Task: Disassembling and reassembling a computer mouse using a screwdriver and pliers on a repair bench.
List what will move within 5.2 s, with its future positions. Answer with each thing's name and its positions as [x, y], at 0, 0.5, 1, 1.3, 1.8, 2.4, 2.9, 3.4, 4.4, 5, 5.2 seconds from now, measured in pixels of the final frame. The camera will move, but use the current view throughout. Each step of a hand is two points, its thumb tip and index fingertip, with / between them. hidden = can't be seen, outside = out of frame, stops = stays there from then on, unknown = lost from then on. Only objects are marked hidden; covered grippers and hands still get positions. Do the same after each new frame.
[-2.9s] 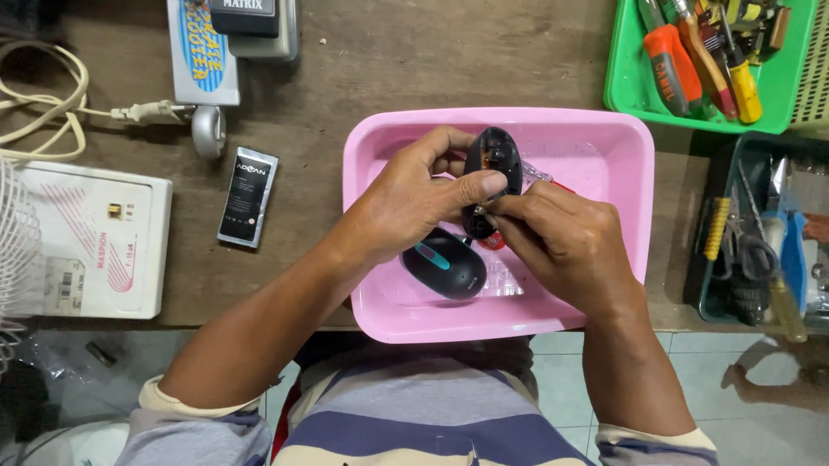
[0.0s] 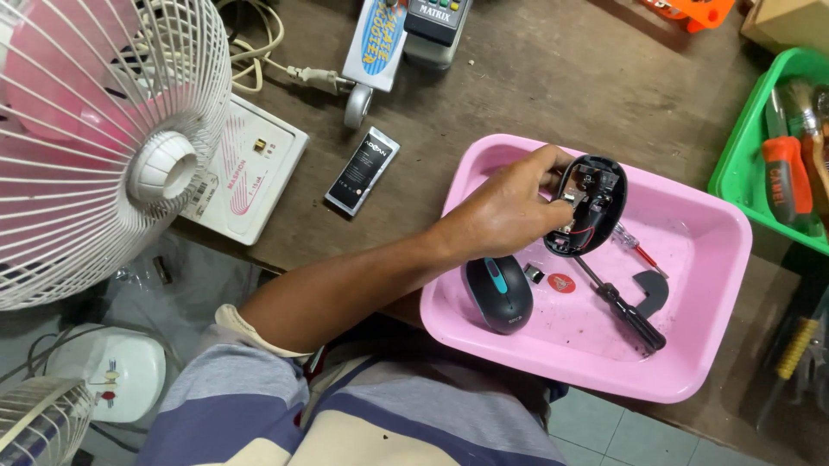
open black mouse base with circuit board: [586, 206] [586, 206] [589, 216] [588, 220] [587, 225] [586, 212] [582, 200] [586, 208] [597, 236] stops
left hand: [565, 208]/[583, 169] [566, 211]/[583, 169] [571, 218]/[596, 175] [568, 223]/[596, 184] [568, 228]/[600, 187] [565, 216]/[589, 178] [559, 204]/[584, 163] [569, 210]/[592, 165] [581, 238]/[612, 187] stops

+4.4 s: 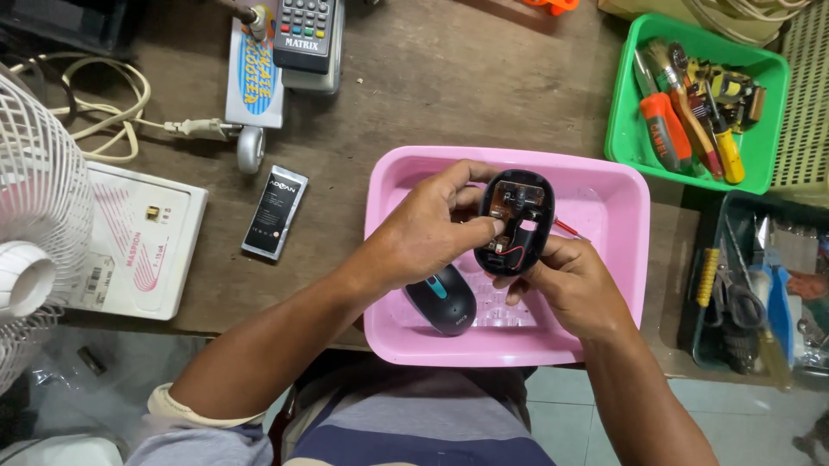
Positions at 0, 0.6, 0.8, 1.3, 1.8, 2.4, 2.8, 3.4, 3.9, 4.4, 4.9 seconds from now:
open black mouse base with circuit board: [514, 223] [515, 224] [516, 223] [514, 218] [511, 205] [514, 210] [503, 196] [482, 166] [485, 169] [502, 197] [515, 209]
left hand: [496, 231]/[514, 176] [501, 231]/[516, 181] [502, 228]/[516, 180] [502, 221]/[515, 174] [495, 210]/[505, 163] [502, 219]/[508, 176] [490, 200]/[490, 161] [475, 173]/[473, 141] [475, 182]/[473, 133] [487, 205]/[496, 157] [499, 217]/[518, 172]
right hand: [514, 257]/[504, 265] [512, 262]/[503, 264] [512, 258]/[505, 259] [521, 249]/[506, 247] [520, 264]/[504, 240] [517, 263]/[498, 243] [524, 271]/[517, 243] [548, 282]/[552, 264] [568, 242]/[567, 230] [537, 237]/[544, 214] [535, 231]/[537, 191]

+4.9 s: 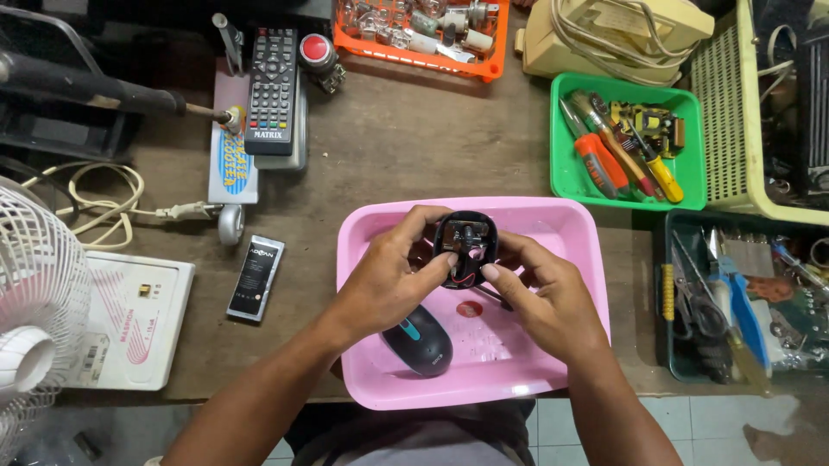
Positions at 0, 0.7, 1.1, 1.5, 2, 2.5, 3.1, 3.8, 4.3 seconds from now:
open black mouse base with circuit board: [465, 250] [466, 255] [462, 257] [461, 258] [460, 253] [467, 262] [465, 263] [453, 252] [424, 259]
left hand: [451, 259]/[461, 218] [447, 260]/[459, 222] [452, 261]/[464, 217] [453, 262]/[461, 217] [450, 258]/[458, 216] [454, 264]/[469, 218] [453, 265]/[472, 220] [444, 248]/[469, 203] [430, 252]/[462, 201]
right hand: [487, 268]/[485, 232] [488, 270]/[478, 244] [488, 266]/[476, 250] [485, 265]/[474, 249] [507, 261]/[495, 246] [502, 259]/[489, 244] [521, 254]/[497, 262] [456, 313]/[474, 273] [428, 329]/[462, 285]

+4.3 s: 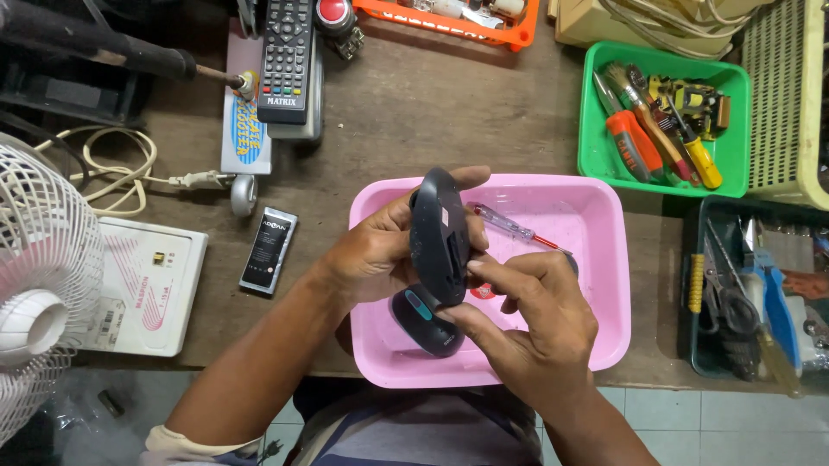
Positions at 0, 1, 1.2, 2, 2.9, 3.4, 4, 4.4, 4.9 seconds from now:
open black mouse base with circuit board: [439, 237] [424, 254] [420, 254] [432, 242] [478, 197] [485, 204] [474, 197] [473, 195] [482, 200]
clear-handled tester screwdriver with red shaft: [521, 233] [521, 233] [521, 233] [521, 233] [521, 233] [521, 233] [521, 233] [521, 233] [546, 215]
left hand: [446, 230]/[482, 177] [431, 261]/[488, 201] [432, 260]/[488, 202] [449, 252]/[494, 199] [461, 214]/[466, 173] [470, 214]/[474, 182] [458, 200]/[464, 174] [456, 194]/[463, 175] [466, 197]/[476, 178]
right hand: [441, 310]/[479, 266] [427, 318]/[463, 288] [424, 317]/[460, 288] [434, 309]/[470, 273] [506, 243]/[491, 244] [508, 241]/[502, 218] [554, 293]/[553, 274] [520, 243]/[522, 224] [513, 232]/[515, 218]

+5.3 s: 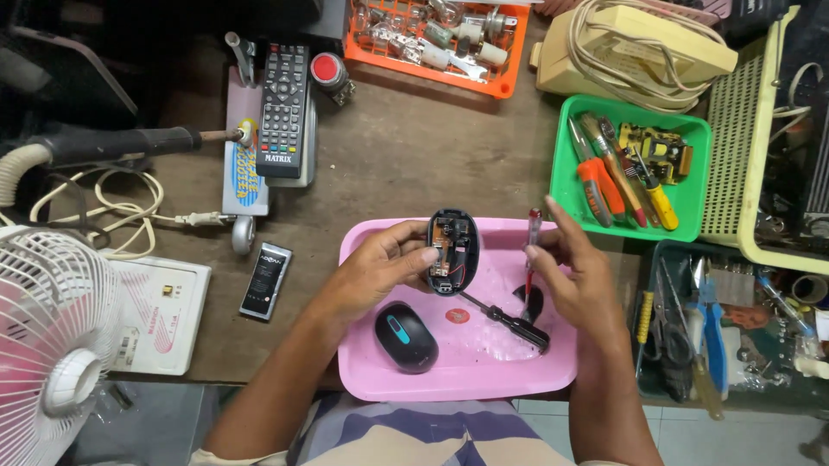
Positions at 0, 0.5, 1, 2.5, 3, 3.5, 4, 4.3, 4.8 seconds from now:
open black mouse base with circuit board: [452, 251] [456, 264] [460, 269] [462, 273] stops
clear-handled tester screwdriver with red shaft: [531, 252] [560, 219] [544, 221] [542, 230] [547, 233] [554, 228] [552, 230] [545, 233] [541, 235]
left hand: [438, 254]/[449, 229] [445, 269]/[455, 240] [447, 274]/[461, 250] [447, 279]/[464, 252] [444, 280]/[460, 248] [445, 280]/[462, 252] stops
right hand: [534, 251]/[549, 198] [578, 212]/[627, 177] [551, 218]/[614, 174] [550, 225]/[593, 183] [570, 225]/[619, 185] [570, 223]/[620, 190] [566, 224]/[618, 190] [561, 227]/[607, 190] [559, 226]/[603, 191]

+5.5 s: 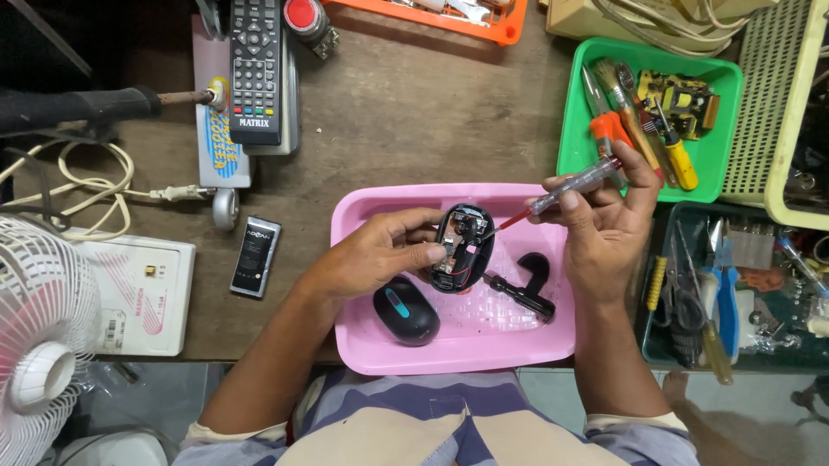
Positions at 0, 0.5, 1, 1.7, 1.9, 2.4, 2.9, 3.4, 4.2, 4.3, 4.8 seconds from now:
clear-handled tester screwdriver with red shaft: [552, 198] [549, 201] [553, 198] [548, 199] [548, 199] [552, 200] [554, 199] [554, 202] [557, 224] stops
right hand: [567, 191]/[618, 150] [566, 192]/[618, 149] [572, 191]/[622, 148] [563, 194]/[613, 149] [565, 194]/[614, 149] [568, 192]/[619, 150] [571, 193]/[621, 151] [571, 194]/[622, 154] [575, 224]/[634, 201] stops

